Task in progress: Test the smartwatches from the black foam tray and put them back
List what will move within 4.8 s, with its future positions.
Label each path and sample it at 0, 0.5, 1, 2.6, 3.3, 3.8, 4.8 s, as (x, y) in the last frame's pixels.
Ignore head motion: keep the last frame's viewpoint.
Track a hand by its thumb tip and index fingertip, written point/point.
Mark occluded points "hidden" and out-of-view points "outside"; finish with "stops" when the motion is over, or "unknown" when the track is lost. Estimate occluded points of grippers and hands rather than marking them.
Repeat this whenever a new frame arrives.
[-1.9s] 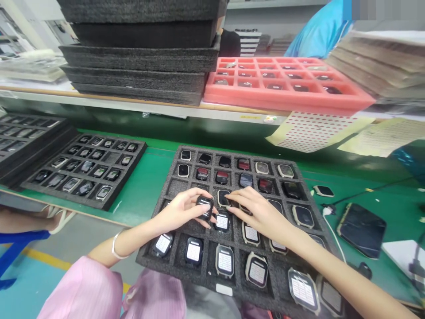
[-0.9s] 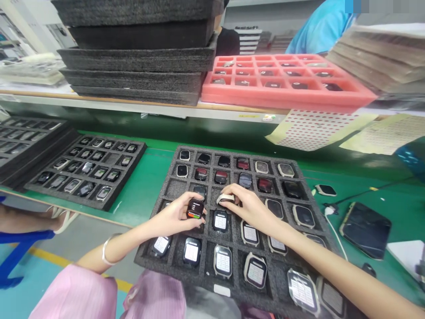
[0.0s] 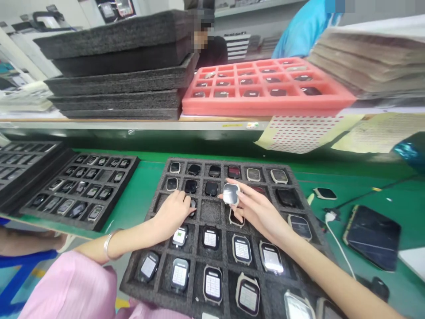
black smartwatch: (192, 206) (196, 184) (208, 185) (200, 205) (200, 197) (204, 198) (198, 201)
silver smartwatch: (230, 194) (227, 185) (223, 186) (231, 212) (225, 204) (226, 198) (221, 204)
left hand: (195, 205)/(192, 206) (200, 179)/(203, 176) (207, 194)/(209, 179) (209, 205)/(209, 193) (206, 203)/(213, 187) (205, 196)/(212, 189) (204, 207)/(210, 196)
right hand: (236, 191)/(227, 178) (229, 181)/(220, 172) (229, 184)/(220, 172) (233, 219)/(216, 197) (227, 202)/(217, 191) (228, 197)/(220, 185) (221, 204)/(213, 193)

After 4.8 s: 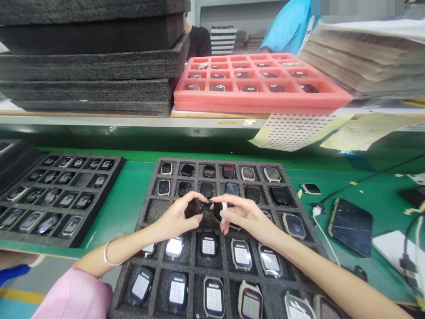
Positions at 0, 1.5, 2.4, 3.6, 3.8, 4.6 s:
left hand: (201, 215)/(206, 202) (201, 215)/(206, 200) (200, 214)/(204, 199) (201, 205)/(207, 194) (203, 209)/(207, 194) (202, 216)/(207, 200)

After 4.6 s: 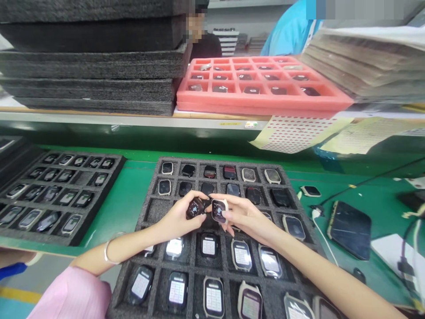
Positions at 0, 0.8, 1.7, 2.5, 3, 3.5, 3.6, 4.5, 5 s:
silver smartwatch: (219, 210) (220, 213) (220, 216) (219, 215) (220, 215) (223, 209) (224, 209) (216, 212) (209, 215)
left hand: (203, 216)/(208, 200) (202, 218)/(209, 203) (203, 217)/(210, 201) (202, 216)/(207, 201) (202, 214)/(206, 200) (202, 206)/(208, 192) (202, 206)/(208, 192) (194, 208)/(198, 192) (195, 210)/(195, 199)
right hand: (222, 213)/(209, 195) (221, 218)/(209, 200) (219, 224)/(207, 203) (219, 221)/(207, 201) (222, 220)/(209, 200) (223, 208)/(214, 188) (224, 208)/(214, 188) (213, 225)/(206, 198) (254, 256)/(224, 240)

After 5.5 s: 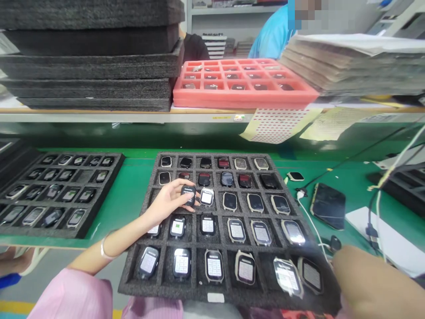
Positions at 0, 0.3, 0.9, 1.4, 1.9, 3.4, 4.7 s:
silver smartwatch: (230, 201) (230, 201) (236, 203) (241, 182) (235, 181) (231, 188) (233, 184)
silver smartwatch: (255, 202) (255, 202) (252, 204) (267, 184) (250, 188) (250, 196) (249, 194)
left hand: (194, 194)/(194, 185) (190, 207)/(190, 181) (238, 204)/(233, 203) (247, 181)/(241, 180) (246, 186)/(240, 176) (236, 196)/(239, 184) (235, 187)/(236, 176)

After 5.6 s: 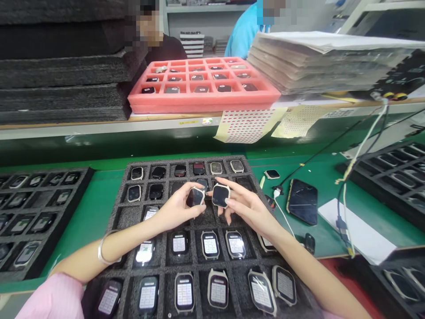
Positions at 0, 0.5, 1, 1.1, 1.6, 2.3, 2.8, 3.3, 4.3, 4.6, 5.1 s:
silver smartwatch: (220, 195) (221, 200) (222, 205) (222, 206) (222, 206) (222, 205) (223, 204) (224, 202) (228, 206) (234, 206) (234, 206)
right hand: (225, 199)/(217, 179) (225, 204)/(214, 184) (224, 207)/(211, 191) (225, 208)/(212, 191) (224, 209)/(212, 191) (223, 209)/(211, 191) (227, 207)/(214, 188) (224, 199)/(215, 183) (227, 218)/(217, 192) (248, 208)/(243, 198) (251, 208)/(253, 203)

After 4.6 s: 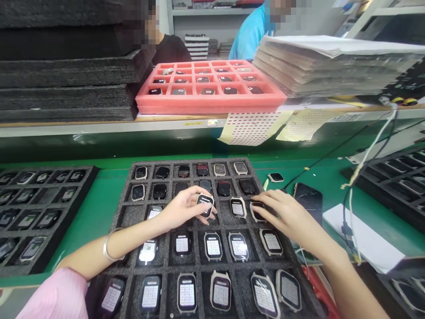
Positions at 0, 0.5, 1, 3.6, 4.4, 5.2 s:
silver smartwatch: (205, 205) (205, 203) (201, 201) (194, 205) (202, 203) (196, 205)
silver smartwatch: (259, 211) (263, 212) (237, 196) (232, 214) (230, 203) (224, 205)
left hand: (213, 204)/(212, 197) (214, 214)/(212, 195) (213, 212)/(209, 191) (208, 216)/(201, 192) (204, 203)/(210, 193) (204, 212)/(207, 199)
right hand: (252, 210)/(247, 200) (255, 211)/(257, 206) (244, 198)/(232, 177) (242, 220)/(218, 196) (230, 199)/(219, 184) (226, 210)/(215, 190)

